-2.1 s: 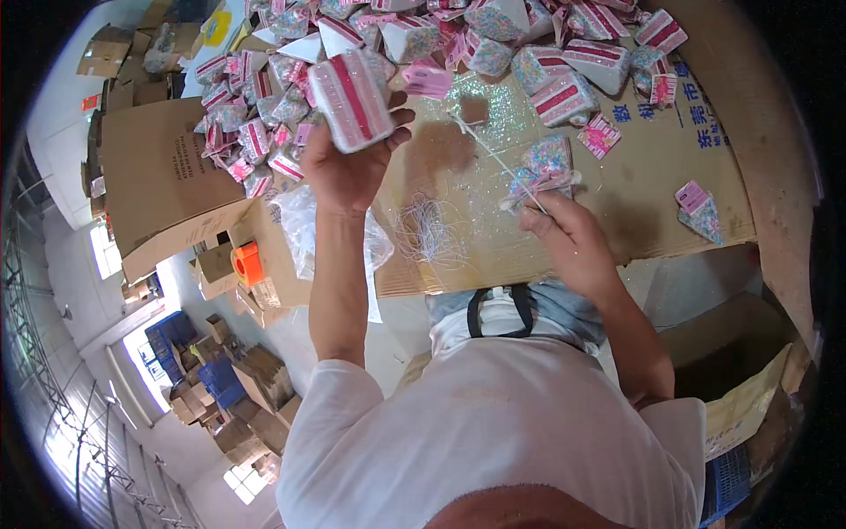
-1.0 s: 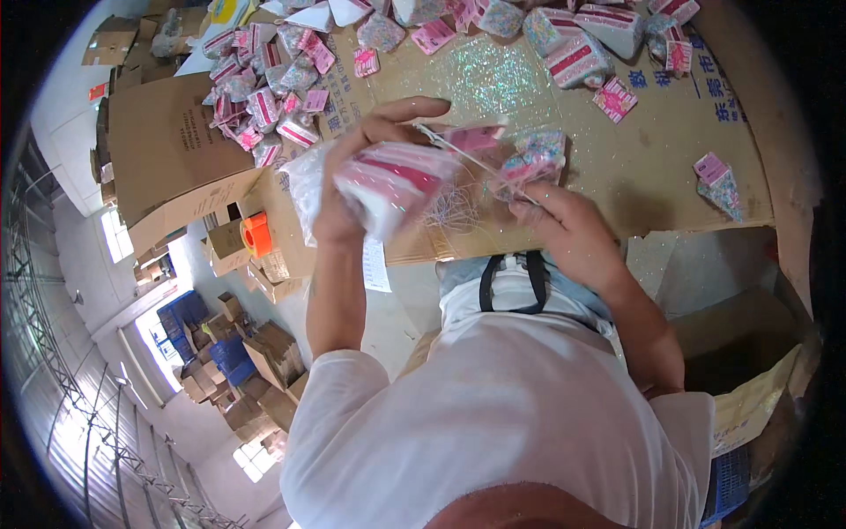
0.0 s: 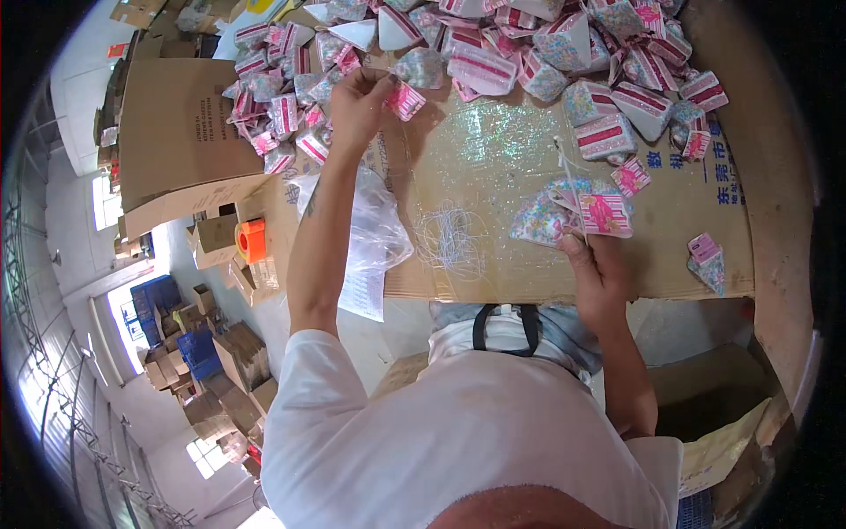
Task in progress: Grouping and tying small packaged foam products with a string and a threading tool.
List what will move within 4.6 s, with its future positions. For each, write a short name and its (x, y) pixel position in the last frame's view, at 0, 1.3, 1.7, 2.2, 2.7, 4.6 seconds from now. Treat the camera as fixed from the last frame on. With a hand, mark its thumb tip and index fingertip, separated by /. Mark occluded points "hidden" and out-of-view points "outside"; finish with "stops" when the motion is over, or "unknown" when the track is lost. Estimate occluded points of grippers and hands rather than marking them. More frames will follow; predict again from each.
white threading tool: (571, 185) (528, 182) (533, 180) (481, 196) (486, 193) (506, 195)
bunch of foam cake slices: (571, 214) (555, 217) (566, 200) (533, 219) (534, 223) (546, 224)
foam cake slice with tag: (545, 220) (521, 241) (529, 230) (503, 256) (518, 269) (517, 275)
foam cake slice with tag: (419, 67) (531, 173) (559, 158) (509, 188) hidden hidden
foam cake slice with tag: (481, 69) (486, 94) (408, 111) (369, 154) (406, 191) hidden
foam cake slice with tag: hidden (470, 46) (470, 46) (470, 46) (470, 46) (513, 184)
left hand: (390, 80)/(390, 80) (483, 105)/(462, 79) (377, 96)/(430, 86) (322, 134)/(402, 119) (353, 177)/(446, 148) (464, 188)/(459, 172)
right hand: (566, 246)/(566, 229) (539, 240)/(537, 236) (550, 237)/(549, 231) (523, 250)/(522, 235) stops

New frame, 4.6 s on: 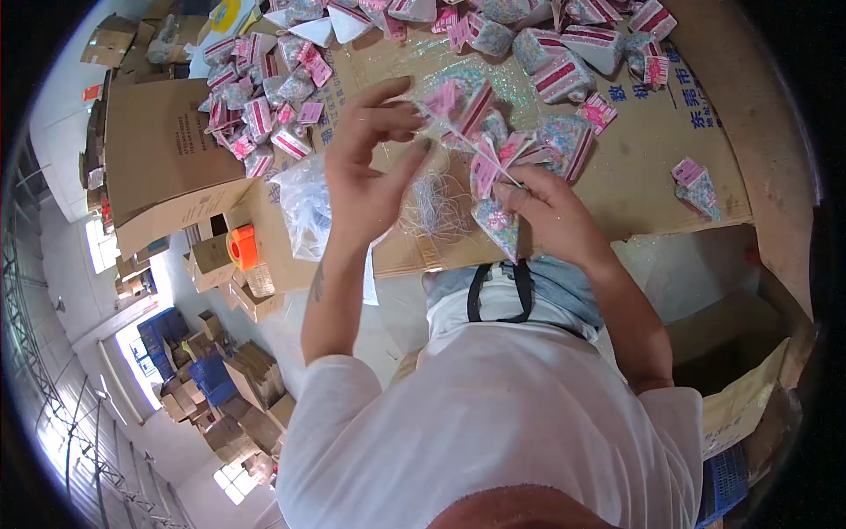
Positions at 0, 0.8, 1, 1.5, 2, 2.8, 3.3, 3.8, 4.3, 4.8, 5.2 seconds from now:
white threading tool: (473, 148) (493, 139) (493, 136) (495, 135) (490, 118) (318, 175) (368, 155) (414, 140) stops
bunch of foam cake slices: (518, 169) (511, 166) (510, 165) (511, 164) (500, 155) (481, 178) (460, 197) (472, 207) (480, 197) (475, 204) (469, 206)
foam cake slice with tag: (498, 225) (504, 237) (503, 238) (510, 235) (527, 232) hidden hidden hidden hidden hidden hidden
left hand: (422, 136)/(414, 120) (450, 114)/(445, 114) (445, 110)/(430, 105) (449, 157)/(447, 154) (486, 210)/(484, 205) (271, 211)/(272, 209) (299, 137)/(296, 136) (497, 164)/(503, 155) (517, 161)/(517, 161) (502, 160)/(505, 160) (517, 160)/(520, 158)
right hand: (501, 193)/(495, 184) (507, 191)/(497, 188) (506, 190)/(499, 193) (507, 187)/(499, 177) (510, 175)/(503, 168) (526, 189)/(526, 180) (528, 174)/(523, 160) (552, 173)/(533, 156) (553, 189)/(546, 156) (540, 171)/(534, 142) (551, 170)/(538, 152)

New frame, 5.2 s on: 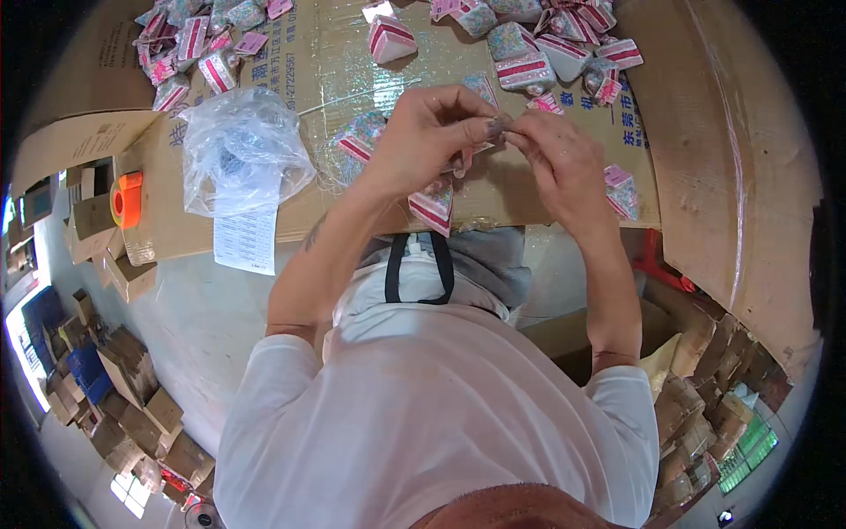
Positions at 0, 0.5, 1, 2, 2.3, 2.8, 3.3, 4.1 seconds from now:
bunch of foam cake slices: (426, 159) (428, 158) (429, 156) (436, 141) (455, 141) (458, 138) (460, 151) (452, 138)
left hand: (492, 122)/(491, 123) (497, 134)/(498, 124) (490, 153)/(489, 116) (463, 150)/(469, 137) (455, 135)/(451, 136) (462, 128)/(465, 124) (463, 137)/(464, 132) (455, 151)/(467, 136)
right hand: (520, 140)/(513, 120) (524, 148)/(512, 134) (513, 158)/(495, 129) (514, 135)/(515, 123) (543, 104)/(547, 99) (471, 160)/(474, 152) (495, 148)/(496, 122) (480, 167)/(478, 150)

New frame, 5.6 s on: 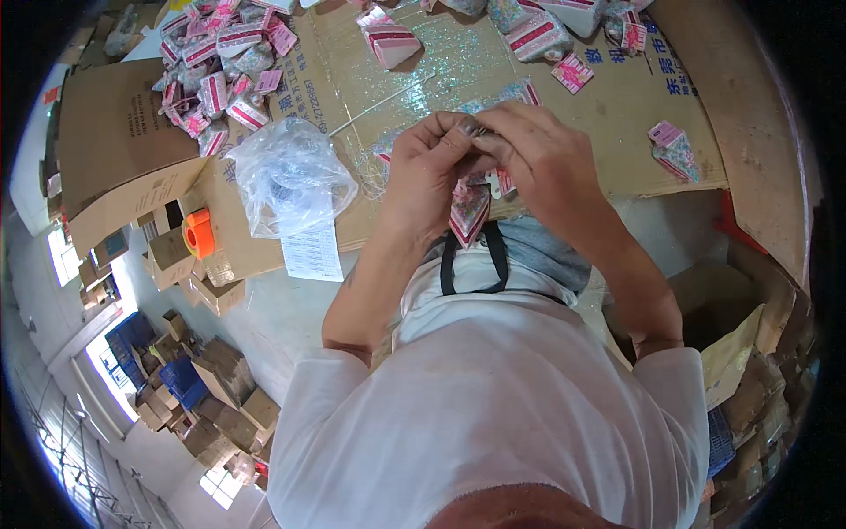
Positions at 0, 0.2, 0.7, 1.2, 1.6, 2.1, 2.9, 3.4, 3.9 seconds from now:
bunch of foam cake slices: (469, 165) (470, 168) (473, 164) (475, 163) (481, 154) (488, 151) (479, 144) (413, 181) hidden
left hand: (464, 120)/(476, 126) (466, 125)/(476, 130) (470, 128)/(482, 132) (477, 135)/(480, 133) (488, 144)/(490, 143) (473, 150)/(478, 150) (508, 143)/(505, 135) (293, 84)/(285, 70) unknown
right hand: (490, 147)/(484, 122) (497, 144)/(491, 117) (507, 155)/(494, 129) (500, 151)/(505, 141) (522, 126)/(513, 123) (555, 107)/(550, 93) (555, 149)/(554, 136) (583, 146)/(582, 131) (561, 169)/(560, 159)

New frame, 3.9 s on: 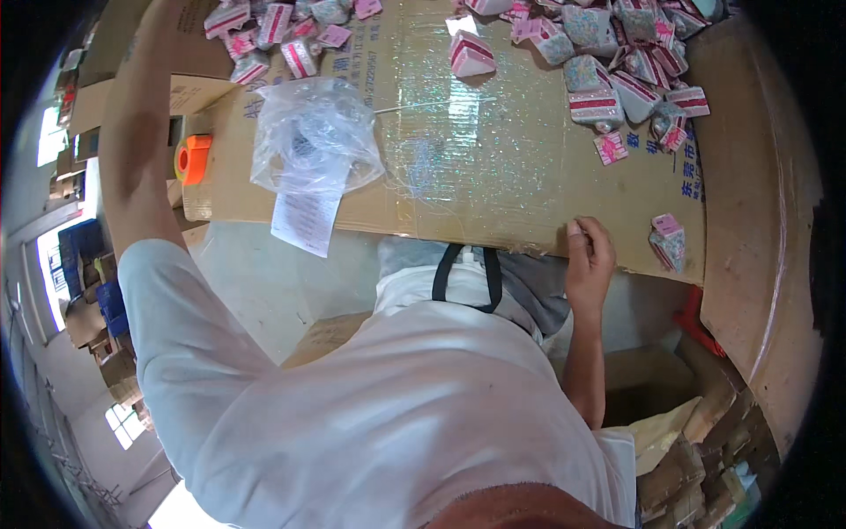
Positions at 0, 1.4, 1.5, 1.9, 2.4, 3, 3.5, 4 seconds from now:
white threading tool: (407, 107) (575, 190) (553, 192) (458, 160) (447, 168) (465, 173) (472, 194) (512, 178)
thin white string: hidden hidden hidden (428, 152) (446, 151) (458, 155) (461, 173) (483, 96)
right hand: (570, 225)/(571, 215) (570, 216)/(566, 195) (562, 216)/(556, 197) (493, 187)/(488, 170) (487, 193)/(479, 178) (503, 202)/(501, 188) (517, 220)/(514, 211) (546, 227)/(544, 213)

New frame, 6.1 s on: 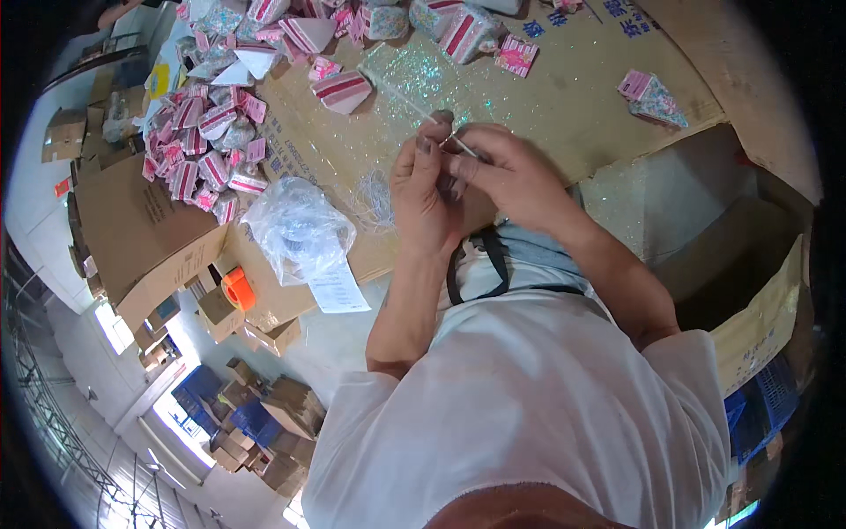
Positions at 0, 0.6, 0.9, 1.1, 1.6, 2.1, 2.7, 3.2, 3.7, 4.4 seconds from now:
white threading tool: (423, 114) (568, 99) (561, 76) (549, 72) (483, 112) (431, 149) (436, 163) (428, 145) (465, 106) (419, 147)
foam cake slice with tag: (469, 33) (469, 33) (446, 19) (426, 34) (431, 130) (429, 103) (439, 128) (449, 167) (494, 106) (463, 179)
foam cake slice with tag: (342, 91) (342, 91) (342, 91) (342, 91) (342, 91) (342, 91) (342, 91) (342, 91) (337, 100) (321, 196)
left hand: (416, 139)/(439, 121) (511, 66)/(513, 44) (504, 59)/(497, 44) (452, 57)/(442, 50) (351, 96)/(368, 97) (328, 125)/(366, 109) (354, 133)/(380, 111) (406, 178)/(338, 121) (334, 95)/(327, 86) (320, 199)/(324, 131)
right hand: (451, 162)/(444, 157) (584, 141)/(583, 135) (578, 119)/(575, 115) (559, 111)/(558, 106) (502, 145)/(502, 133) (470, 174)/(476, 165) (479, 181)/(488, 177) (462, 181)/(459, 175) (476, 142)/(476, 132) (461, 175)/(462, 171)

